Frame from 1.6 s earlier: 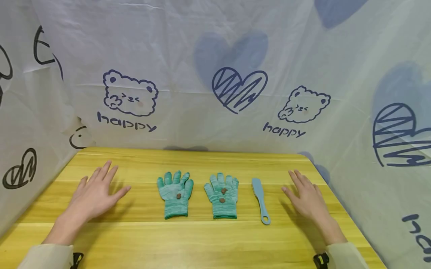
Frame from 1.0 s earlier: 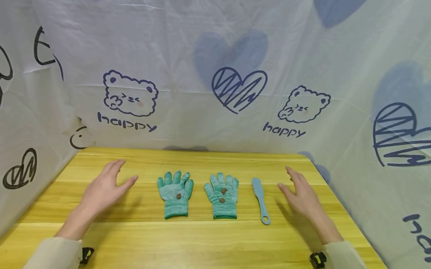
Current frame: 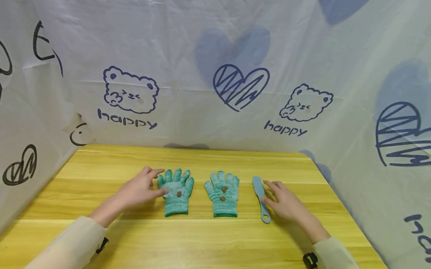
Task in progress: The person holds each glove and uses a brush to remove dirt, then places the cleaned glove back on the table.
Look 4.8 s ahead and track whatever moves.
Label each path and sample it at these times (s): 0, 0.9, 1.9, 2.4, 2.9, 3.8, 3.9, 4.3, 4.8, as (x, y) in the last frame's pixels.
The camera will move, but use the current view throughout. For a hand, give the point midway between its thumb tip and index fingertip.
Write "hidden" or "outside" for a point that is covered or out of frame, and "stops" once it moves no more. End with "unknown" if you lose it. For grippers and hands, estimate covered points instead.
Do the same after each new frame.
green knit glove: (176, 192) (177, 193) (177, 195) (173, 193) (172, 193) (172, 193) (172, 192) (171, 187) (173, 174)
light blue brush: (261, 199) (261, 199) (263, 198) (263, 199) (264, 199) (264, 188) (264, 185) (263, 177) (261, 166)
small brown dirt clump: (179, 194) (180, 194) (179, 197) (174, 194) (173, 194) (172, 193) (172, 192) (173, 185) (174, 172)
left hand: (168, 177) (175, 193) (173, 192) (168, 188) (166, 187) (170, 187) (170, 186) (170, 180) (169, 167)
right hand: (259, 185) (254, 191) (255, 192) (255, 192) (256, 191) (258, 181) (258, 179) (258, 172) (256, 163)

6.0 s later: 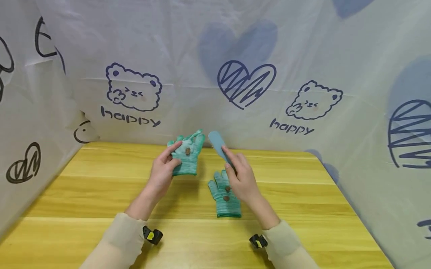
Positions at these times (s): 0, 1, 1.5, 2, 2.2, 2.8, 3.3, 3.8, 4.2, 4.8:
light blue brush: (225, 155) (205, 165) (206, 163) (209, 159) (206, 160) (202, 166) (201, 165) (208, 161) (210, 157) (204, 164)
right hand: (222, 155) (204, 163) (206, 161) (208, 159) (206, 159) (201, 165) (201, 163) (207, 159) (208, 157) (203, 161)

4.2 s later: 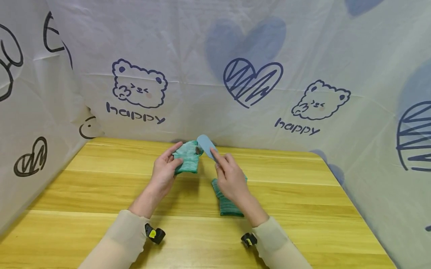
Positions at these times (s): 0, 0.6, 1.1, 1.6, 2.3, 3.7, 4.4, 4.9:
light blue brush: (214, 155) (208, 162) (209, 161) (220, 158) (209, 159) (206, 163) (209, 160) (210, 159)
small brown dirt clump: (198, 150) hidden hidden (201, 161) hidden hidden hidden hidden
right hand: (212, 155) (207, 159) (209, 159) (217, 156) (208, 157) (205, 161) (208, 158) (210, 158)

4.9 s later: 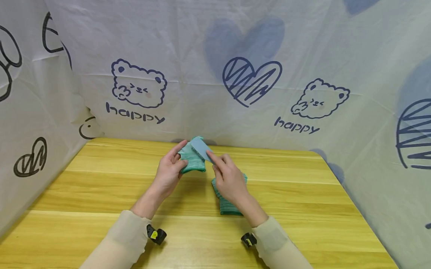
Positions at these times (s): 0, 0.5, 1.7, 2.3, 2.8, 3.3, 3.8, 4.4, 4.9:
green knit glove: (193, 155) (192, 156) (192, 154) (196, 156) (197, 159) (200, 161) (201, 157) (202, 150) (197, 146)
light blue brush: (209, 158) (211, 157) (230, 145) (218, 150) (207, 157) (208, 159) (209, 160) (216, 149) (216, 147)
right hand: (210, 157) (211, 156) (227, 146) (211, 158) (198, 169) (199, 173) (205, 166) (215, 152) (214, 150)

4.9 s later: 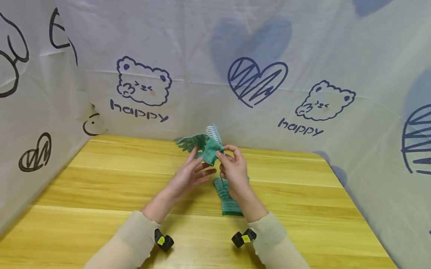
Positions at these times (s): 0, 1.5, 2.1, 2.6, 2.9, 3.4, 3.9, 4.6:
green knit glove: (201, 145) (181, 142) (187, 152) (189, 152) (190, 151) (190, 150) (190, 147) (191, 151)
light blue brush: (220, 146) (218, 147) (203, 160) (203, 161) (206, 159) (209, 155) (223, 148) (207, 155)
left hand: (197, 150) (183, 147) (185, 147) (185, 147) (185, 147) (186, 145) (183, 144) (186, 145)
right hand: (218, 150) (219, 146) (203, 157) (203, 159) (205, 156) (209, 153) (220, 148) (206, 155)

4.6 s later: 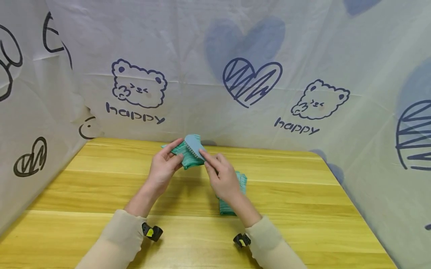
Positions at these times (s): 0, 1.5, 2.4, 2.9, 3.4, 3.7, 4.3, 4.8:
green knit glove: (188, 152) (186, 151) (186, 150) (184, 148) (176, 149) (167, 155) (144, 167) (134, 178)
light blue brush: (203, 156) (202, 157) (206, 155) (219, 148) (236, 145) (248, 150) (267, 157) (272, 161)
left hand: (183, 146) (182, 147) (181, 146) (177, 143) (171, 143) (163, 148) (144, 159) (134, 171)
right hand: (202, 155) (202, 156) (205, 154) (217, 147) (233, 144) (244, 148) (262, 155) (267, 158)

